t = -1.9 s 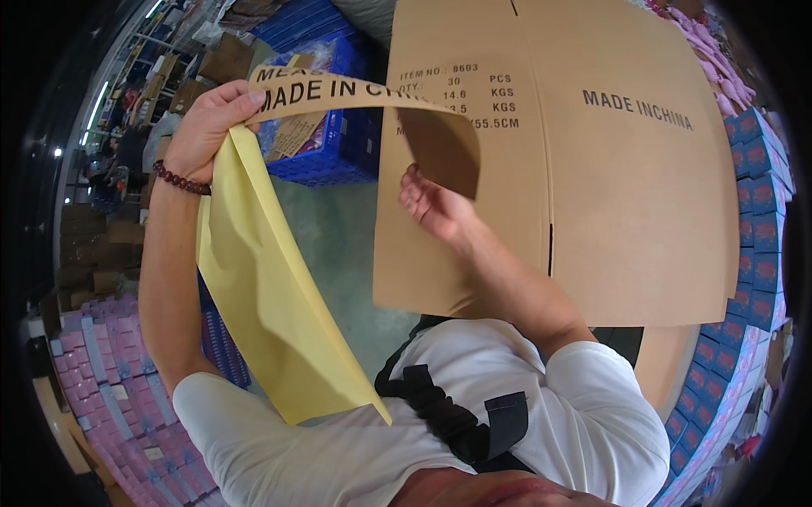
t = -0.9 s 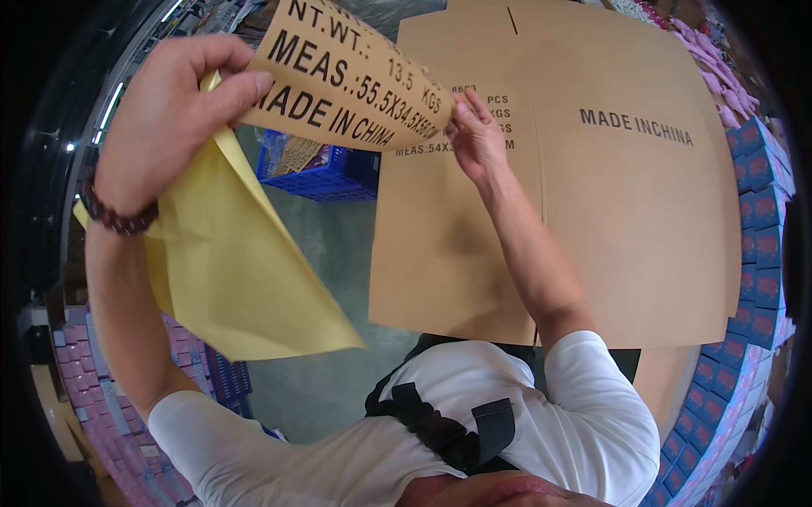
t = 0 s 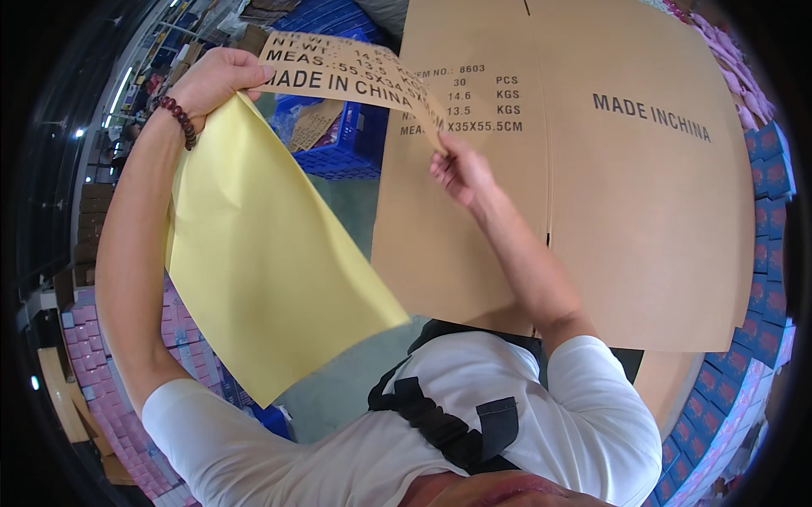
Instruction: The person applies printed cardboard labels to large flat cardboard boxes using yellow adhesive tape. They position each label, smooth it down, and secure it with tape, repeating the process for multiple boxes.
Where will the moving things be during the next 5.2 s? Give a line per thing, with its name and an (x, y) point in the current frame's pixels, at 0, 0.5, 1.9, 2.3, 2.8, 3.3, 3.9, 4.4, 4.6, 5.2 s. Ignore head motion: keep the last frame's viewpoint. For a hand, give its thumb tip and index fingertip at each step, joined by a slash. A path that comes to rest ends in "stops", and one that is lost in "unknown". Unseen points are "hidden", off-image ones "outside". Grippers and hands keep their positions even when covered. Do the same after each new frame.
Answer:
brown TGP-011 printed label: (362, 70) (408, 11) (462, 80) (461, 87) (459, 93) (456, 98) stops
yellow backing sheet: (266, 253) (355, 175) (364, 165) (404, 186) (387, 179) (419, 215) (395, 202) (397, 198) (390, 191) (376, 264)
left hand: (270, 70)/(261, 80) (328, 56)/(332, 64) (406, 122)/(403, 127) (409, 119)/(408, 123) (413, 117)/(412, 121) (412, 130)/(409, 134) (411, 132)/(409, 137) (411, 135)/(404, 137) (411, 133)/(398, 134) (402, 195)/(397, 192)
right hand: (445, 134)/(440, 141) (510, 16)/(517, 24) (536, 110)/(541, 120) (544, 112)/(549, 123) (550, 112)/(555, 125) (544, 119)/(551, 132) (541, 122)/(546, 134) (542, 123)/(548, 135) (542, 123)/(549, 136) (478, 143)/(495, 112)

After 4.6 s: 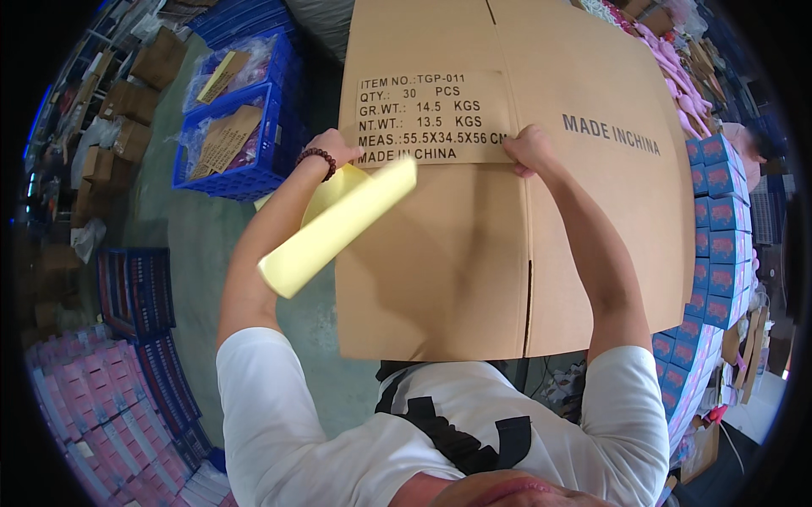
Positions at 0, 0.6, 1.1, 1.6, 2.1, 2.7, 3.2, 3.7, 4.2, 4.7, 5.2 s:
yellow backing sheet: (336, 222) (334, 309) (324, 322) (323, 329) (340, 322) (332, 306) (352, 316) (358, 300) (607, 345) (595, 428) (602, 450)
left hand: (359, 153)/(341, 153) (354, 227)/(344, 221) (353, 227)/(346, 225) (351, 229)/(344, 223) (356, 228)/(344, 222) (355, 227)/(350, 222) (356, 223)/(346, 216) (354, 152)/(344, 140) (620, 326)/(619, 232) (619, 401)/(626, 390) (627, 433)/(629, 431)
right hand: (510, 143)/(516, 157) (443, 165)/(460, 130) (338, 175)/(350, 141) (476, 80)/(489, 63) (384, 86)/(405, 64) (379, 182)/(377, 147) (429, 145)/(441, 116) (407, 274)/(383, 218) (612, 370)/(614, 354) (587, 449)/(599, 438) (585, 467)/(589, 465)

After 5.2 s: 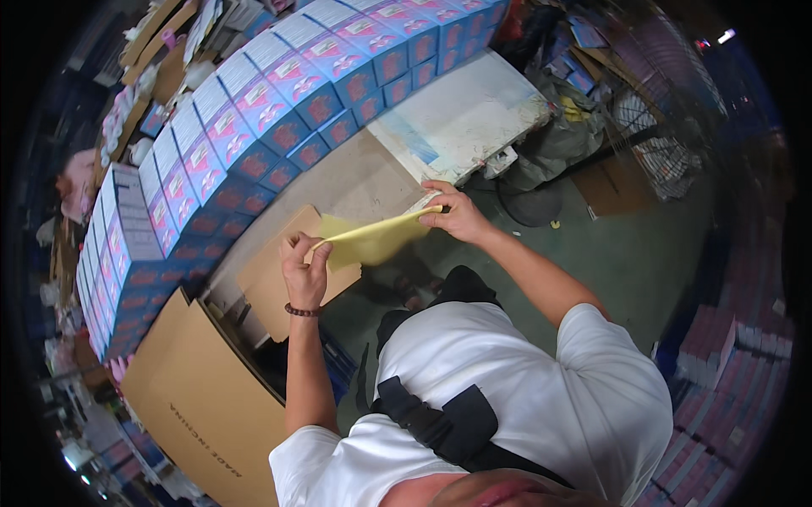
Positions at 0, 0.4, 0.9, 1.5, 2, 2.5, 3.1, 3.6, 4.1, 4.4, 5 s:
yellow backing sheet: (377, 237) (400, 205) (570, 104) (568, 118) hidden hidden hidden hidden hidden hidden hidden
left hand: (323, 241)/(319, 237) (343, 162)/(340, 163) (387, 166)/(384, 168) (396, 198)/(395, 202) (411, 197)/(409, 201) (397, 319)/(397, 318) (383, 373)/(385, 372) (341, 343)/(345, 343) (346, 331)/(349, 333) (353, 335)/(356, 338) (298, 371)/(304, 370)
right hand: (422, 212)/(418, 201) (441, 197)/(432, 192) (575, 118)/(576, 118) (556, 122)/(563, 124) (563, 94)/(571, 93) (489, 44)/(485, 39) (290, 247)/(284, 237) (265, 247)/(260, 239) (256, 261)/(251, 255) (255, 261)/(251, 257) (233, 291)/(228, 290)

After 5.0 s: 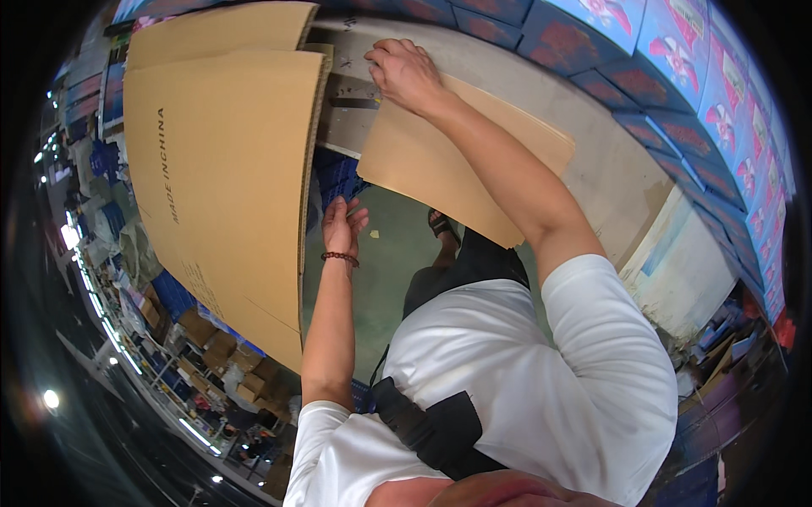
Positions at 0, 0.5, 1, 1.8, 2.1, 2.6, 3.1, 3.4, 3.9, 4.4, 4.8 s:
blank brown label sheet: (459, 165) (459, 165) (459, 165) (472, 139) (487, 137) (499, 138) (524, 160) (562, 209) (508, 202) (403, 262) (379, 286)
narrow brown strip with yellow backing: (322, 57) (322, 57) (344, 71) (345, 138) (299, 246) (186, 234) (416, 145) (426, 121) stops
metal cutter blade: (354, 103) (354, 103) (354, 103) (354, 103) (354, 103) (354, 103) (354, 103) (354, 103) (354, 103) (362, 144) (369, 177)
left hand: (338, 199)/(343, 197) (317, 173)/(329, 170) (306, 155)/(311, 143) (349, 185)/(353, 181) (286, 257)/(296, 243) (240, 255)/(221, 242) (433, 201)/(429, 186) (455, 199)/(437, 170) (441, 215)/(442, 192) (357, 294)/(357, 283) (360, 318)/(360, 308)
right hand: (377, 68)/(370, 57) (491, 114)/(491, 98) (510, 126)/(512, 106) (547, 89)/(544, 76) (544, 85)/(544, 76) (543, 91)/(541, 84) (543, 102)/(541, 97) (571, 141)/(567, 141) (503, 132)/(502, 133) (373, 85)/(356, 66) (344, 93)/(324, 80)

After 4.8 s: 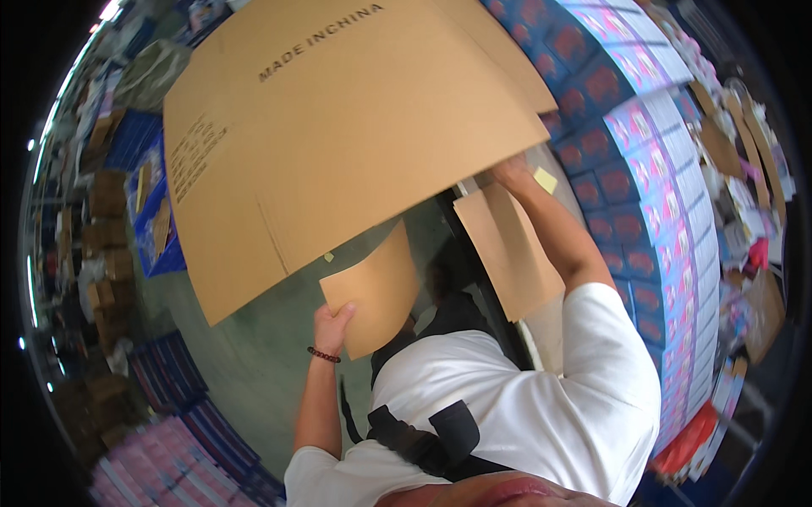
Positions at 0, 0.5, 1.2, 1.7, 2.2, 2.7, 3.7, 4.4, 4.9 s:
blank brown label sheet: (374, 292) (335, 311) (226, 350) (177, 335) (151, 327) (146, 277) (155, 271) (144, 303) (137, 340)
metal cutter blade: (479, 212) (463, 239) (274, 246) (162, 279) (135, 291) (135, 225) (138, 229) (118, 284) (114, 324)
left hand: (351, 305)/(353, 297) (299, 322)/(300, 314) (202, 355)/(208, 347) (154, 345)/(158, 339) (137, 333)/(139, 327) (129, 286)/(130, 278) (152, 284)/(156, 286) (146, 333)/(151, 332) (142, 366)/(145, 362)
right hand: (483, 149)/(482, 130) (467, 244)/(470, 240) (287, 250)/(290, 229) (169, 277)/(171, 276) (146, 305)/(146, 287) (144, 242)/(142, 222) (143, 235)/(141, 226) (122, 288)/(118, 286) (118, 327)/(115, 325)

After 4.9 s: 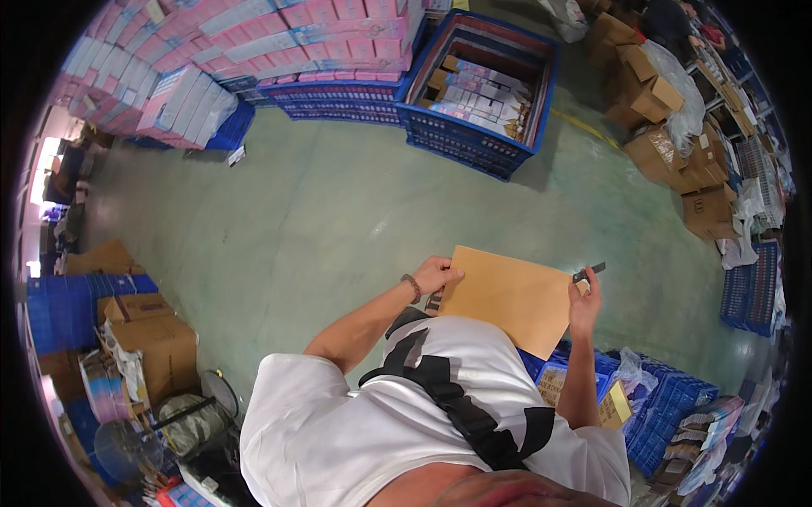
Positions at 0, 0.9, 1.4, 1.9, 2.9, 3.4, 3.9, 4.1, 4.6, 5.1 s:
blank brown label sheet: (507, 298) (546, 157) (549, 151) (540, 158) (492, 364) (473, 444) (487, 488) (497, 494) outside outside
metal cutter blade: (589, 273) (600, 153) (602, 148) (587, 185) (479, 433) (465, 493) outside outside stops
left hand: (462, 271)/(463, 273) (506, 133)/(505, 138) (511, 127)/(510, 133) (510, 115)/(507, 119) (541, 327)/(536, 329) (513, 418)/(509, 417) (505, 424)/(496, 421) (506, 420)/(498, 419) (508, 421)/(505, 416) (518, 415)/(516, 407)
right hand: (573, 284)/(586, 268) (589, 160)/(595, 152) (594, 153)/(600, 145) (585, 183)/(591, 180) (476, 422)/(484, 432) (463, 484)/(466, 489) outside outside stops

